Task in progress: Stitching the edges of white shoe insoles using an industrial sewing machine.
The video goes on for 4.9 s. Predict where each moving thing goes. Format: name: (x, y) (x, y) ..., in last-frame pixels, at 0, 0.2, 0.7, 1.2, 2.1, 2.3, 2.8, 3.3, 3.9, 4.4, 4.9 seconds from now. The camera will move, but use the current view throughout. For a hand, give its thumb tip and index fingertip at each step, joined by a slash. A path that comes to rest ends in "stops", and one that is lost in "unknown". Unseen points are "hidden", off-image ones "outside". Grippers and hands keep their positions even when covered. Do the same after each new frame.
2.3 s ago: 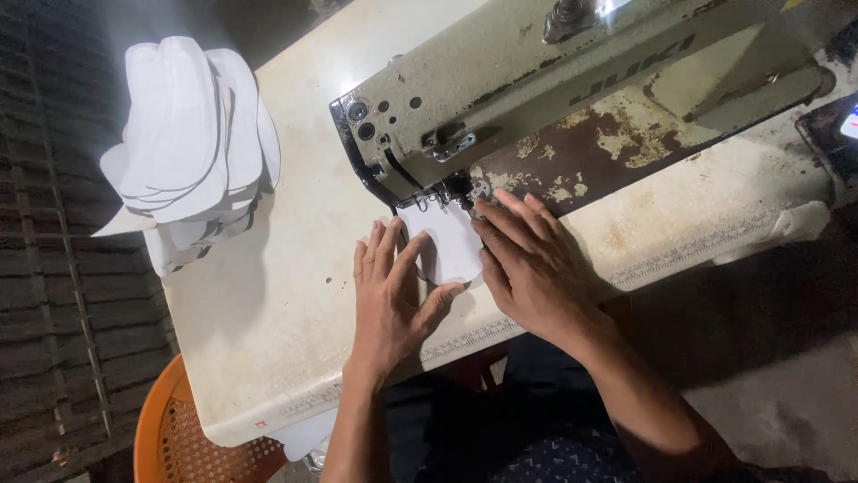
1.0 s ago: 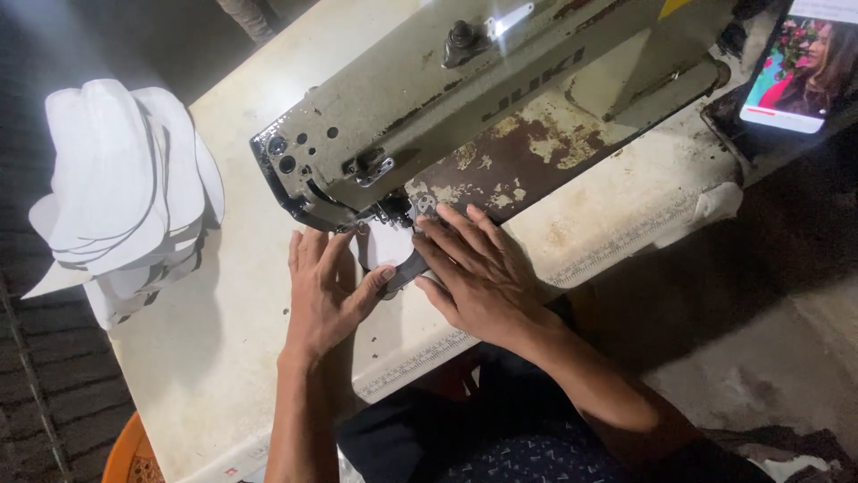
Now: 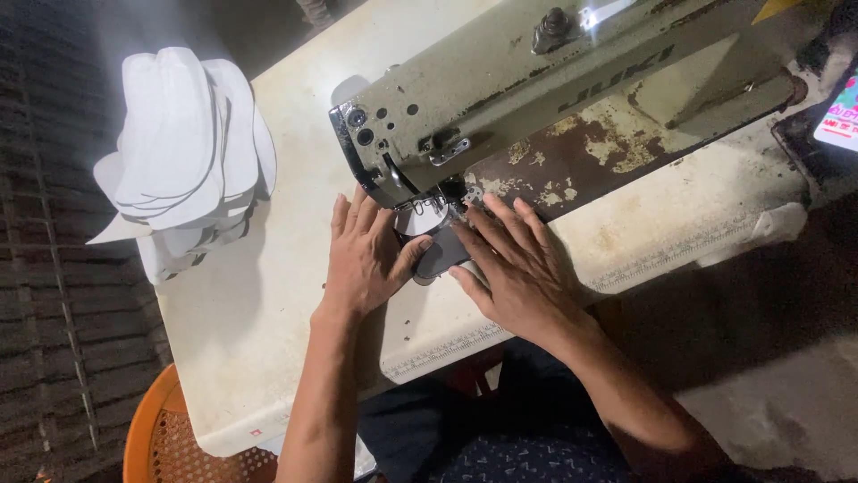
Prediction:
white shoe insole: (418, 217) (418, 217) (363, 228) (388, 262) (455, 271) (453, 264) (446, 254) (440, 244) (434, 235) stops
left hand: (426, 244)/(403, 204) (428, 248)/(397, 192) (429, 276)/(399, 231) (435, 301)/(428, 270) (512, 351)/(467, 298) (506, 346)/(456, 282) (491, 334)/(438, 255) (483, 321)/(431, 248) (459, 296)/(421, 234) (450, 287)/(414, 214) (441, 268)/(415, 211)
right hand: (450, 269)/(453, 226) (450, 269)/(454, 226) (454, 271)/(455, 229) (457, 268)/(458, 233) (477, 260)/(464, 233) (476, 260)/(464, 232) (473, 265)/(462, 235) (464, 275)/(459, 237) (462, 268)/(461, 233) (465, 279)/(455, 228) (464, 270)/(463, 221)

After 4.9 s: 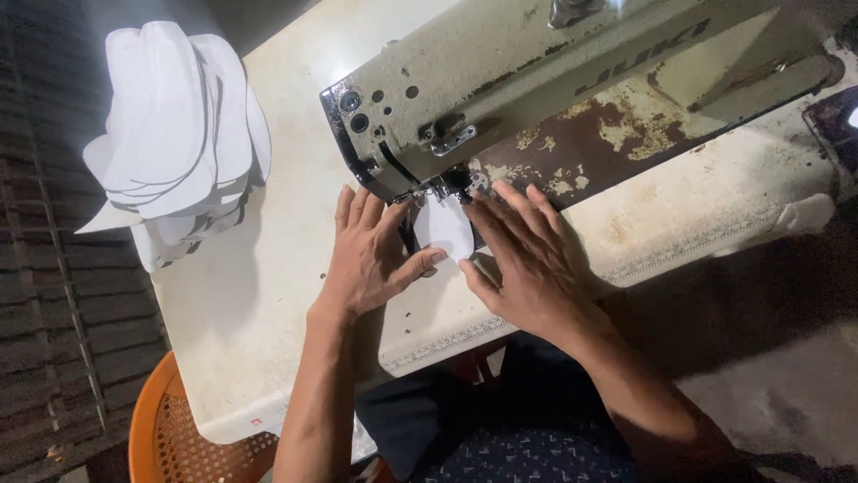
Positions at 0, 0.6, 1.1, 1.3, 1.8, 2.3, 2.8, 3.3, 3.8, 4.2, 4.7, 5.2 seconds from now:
white shoe insole: (440, 221) (430, 220) (422, 210) (418, 209) (355, 154) (329, 196) (382, 301) (389, 277) (366, 276) (354, 264) (340, 249) (321, 239)
left hand: (442, 260)/(415, 199) (440, 244)/(414, 199) (436, 229)/(410, 164) (436, 225)/(415, 165) (429, 212)/(407, 158) (418, 233)/(388, 186) (521, 368)/(492, 306) (398, 357)/(356, 332) (260, 438)/(244, 433) (315, 401)/(308, 396) (328, 403)/(323, 396) (346, 350)/(344, 342)
right hand: (466, 263)/(465, 212) (458, 252)/(465, 213) (454, 253)/(462, 214) (451, 253)/(459, 213) (446, 259)/(451, 210) (445, 260)/(451, 215) (468, 252)/(459, 215) (454, 277)/(450, 235) (484, 286)/(460, 274) (469, 283)/(448, 262) (446, 268)/(447, 244) (444, 280)/(433, 257)

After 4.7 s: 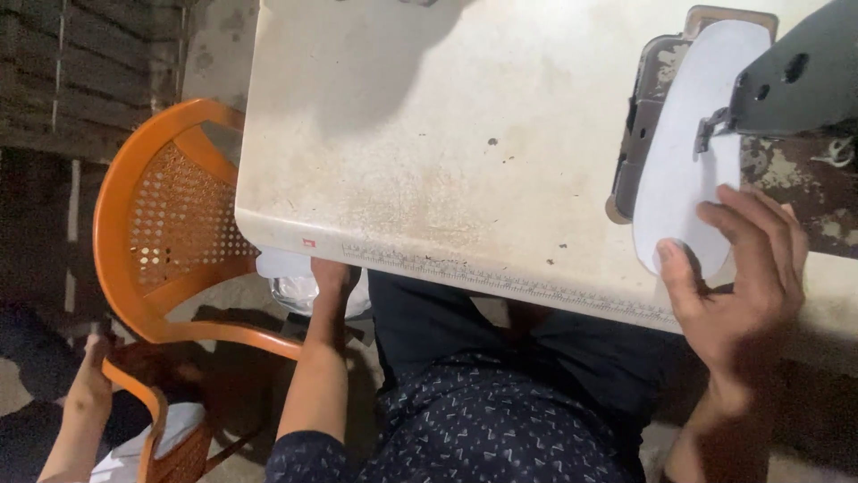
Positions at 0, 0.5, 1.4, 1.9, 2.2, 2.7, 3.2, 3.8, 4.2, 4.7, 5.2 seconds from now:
white shoe insole: (694, 150) (765, 127) (758, 101) (743, 99) (808, 92) outside outside outside outside outside outside
white shoe insole: hidden hidden hidden (290, 271) (227, 266) (203, 241) (597, 321) (677, 313) (684, 285) (676, 270) (697, 252)
left hand: (339, 260)/(335, 251) (386, 224)/(386, 215) (348, 222)/(349, 212) (305, 265)/(309, 285) (243, 282)/(224, 288) (238, 293)/(221, 277) (536, 388)/(549, 323) (630, 267)/(682, 236) (630, 223)/(690, 204) (618, 174)/(675, 149) (627, 112)/(623, 38)
right hand: (671, 238)/(704, 215) (673, 251)/(687, 220) (682, 229)/(724, 194) (688, 226)/(726, 199) (702, 229)/(723, 208) (714, 231)/(741, 197) (689, 250)/(768, 196) (688, 278)/(704, 228) (721, 271)/(716, 227) (705, 281)/(721, 231) (692, 292)/(726, 237)

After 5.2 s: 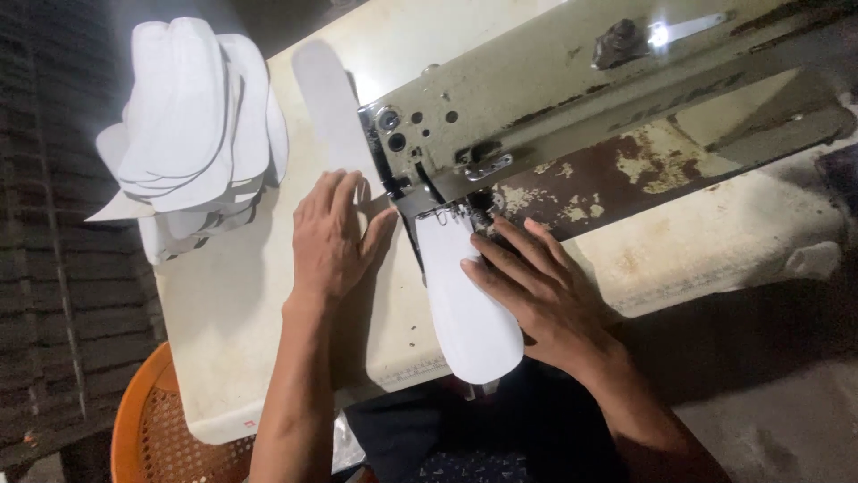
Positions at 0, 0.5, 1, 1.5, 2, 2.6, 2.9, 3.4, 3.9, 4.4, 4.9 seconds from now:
white shoe insole: (338, 123) (168, 110) stops
white shoe insole: (464, 290) (457, 273) (452, 258) (444, 250) (446, 239) (449, 230) (446, 229) (443, 232) (437, 229) (432, 224) (407, 177)
left hand: (390, 214)/(359, 175) (200, 207)/(200, 170) (277, 229)/(259, 195) (453, 298)/(428, 220) (454, 298)/(427, 214) (454, 290)/(430, 206) (452, 284)/(427, 200) (444, 267)/(422, 185) (444, 254)/(422, 171) (443, 243)/(419, 166) (441, 235)/(421, 172)
right hand: (488, 316)/(467, 273) (481, 311)/(454, 285) (488, 338)/(460, 272) (477, 306)/(460, 258) (472, 300)/(478, 244) (477, 289)/(483, 265) (475, 293)/(478, 268) (472, 293)/(476, 261) (460, 298)/(471, 246) (449, 289)/(470, 233) (448, 292)/(466, 233)

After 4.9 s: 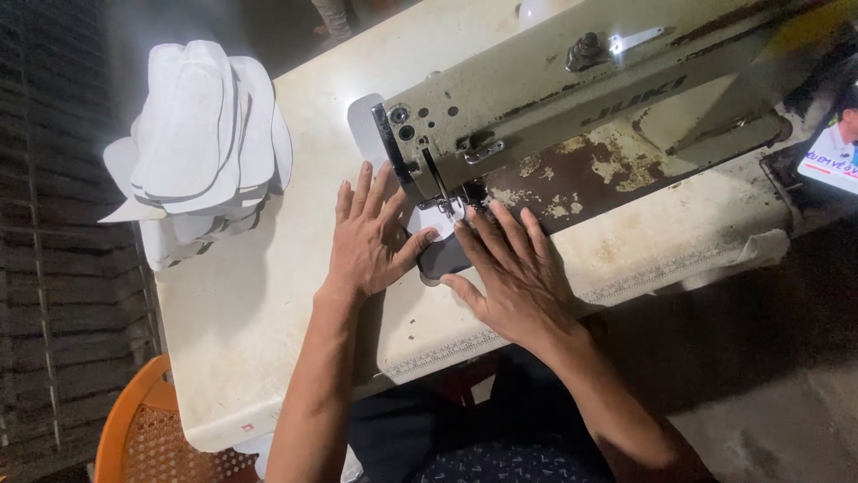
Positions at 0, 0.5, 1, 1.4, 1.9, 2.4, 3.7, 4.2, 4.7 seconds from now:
white shoe insole: (402, 181) (381, 203) (385, 245) (406, 275) (432, 285) (431, 272) (436, 243) (432, 236) (431, 226)
left hand: (434, 233)/(415, 176) (429, 259)/(404, 207) (433, 286)/(399, 235) (435, 310)/(415, 269) (460, 352)/(438, 319) (456, 351)/(440, 319) (465, 319)/(435, 250) (460, 306)/(430, 228) (457, 294)/(426, 218)
right hand: (443, 281)/(458, 227) (446, 280)/(458, 229) (448, 277)/(458, 231) (451, 278)/(459, 226) (466, 267)/(467, 229) stops

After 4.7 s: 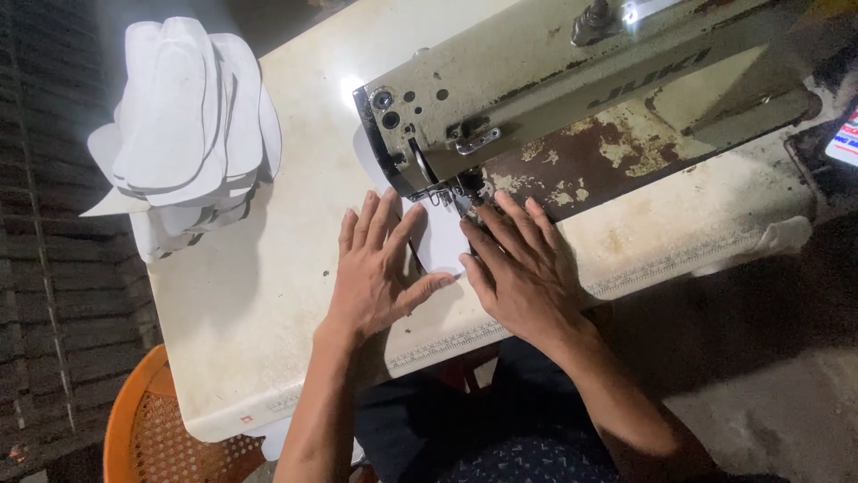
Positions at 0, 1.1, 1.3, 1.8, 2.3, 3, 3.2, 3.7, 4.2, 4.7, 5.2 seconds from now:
white shoe insole: (426, 215) (425, 213) (424, 211) (390, 164) (369, 195) (462, 283) (477, 265) (462, 246) (458, 230) (451, 220) (425, 195)
left hand: (455, 285)/(422, 205) (444, 251)/(411, 175) (440, 243)/(413, 174) (438, 227)/(406, 157) (421, 251)/(393, 194) (508, 375)/(470, 299) (523, 358)/(503, 308) (507, 329)/(491, 283) (498, 311)/(454, 252) (481, 294)/(438, 237) (270, 366)/(217, 362)
right hand: (463, 255)/(464, 226) (455, 260)/(462, 230) (454, 261)/(460, 228) (453, 261)/(458, 230) (458, 263)/(463, 231) (478, 259)/(469, 230) (495, 254)/(478, 230) (493, 256)/(476, 232) (483, 256)/(472, 233) (481, 272)/(466, 254) (475, 265)/(464, 239)

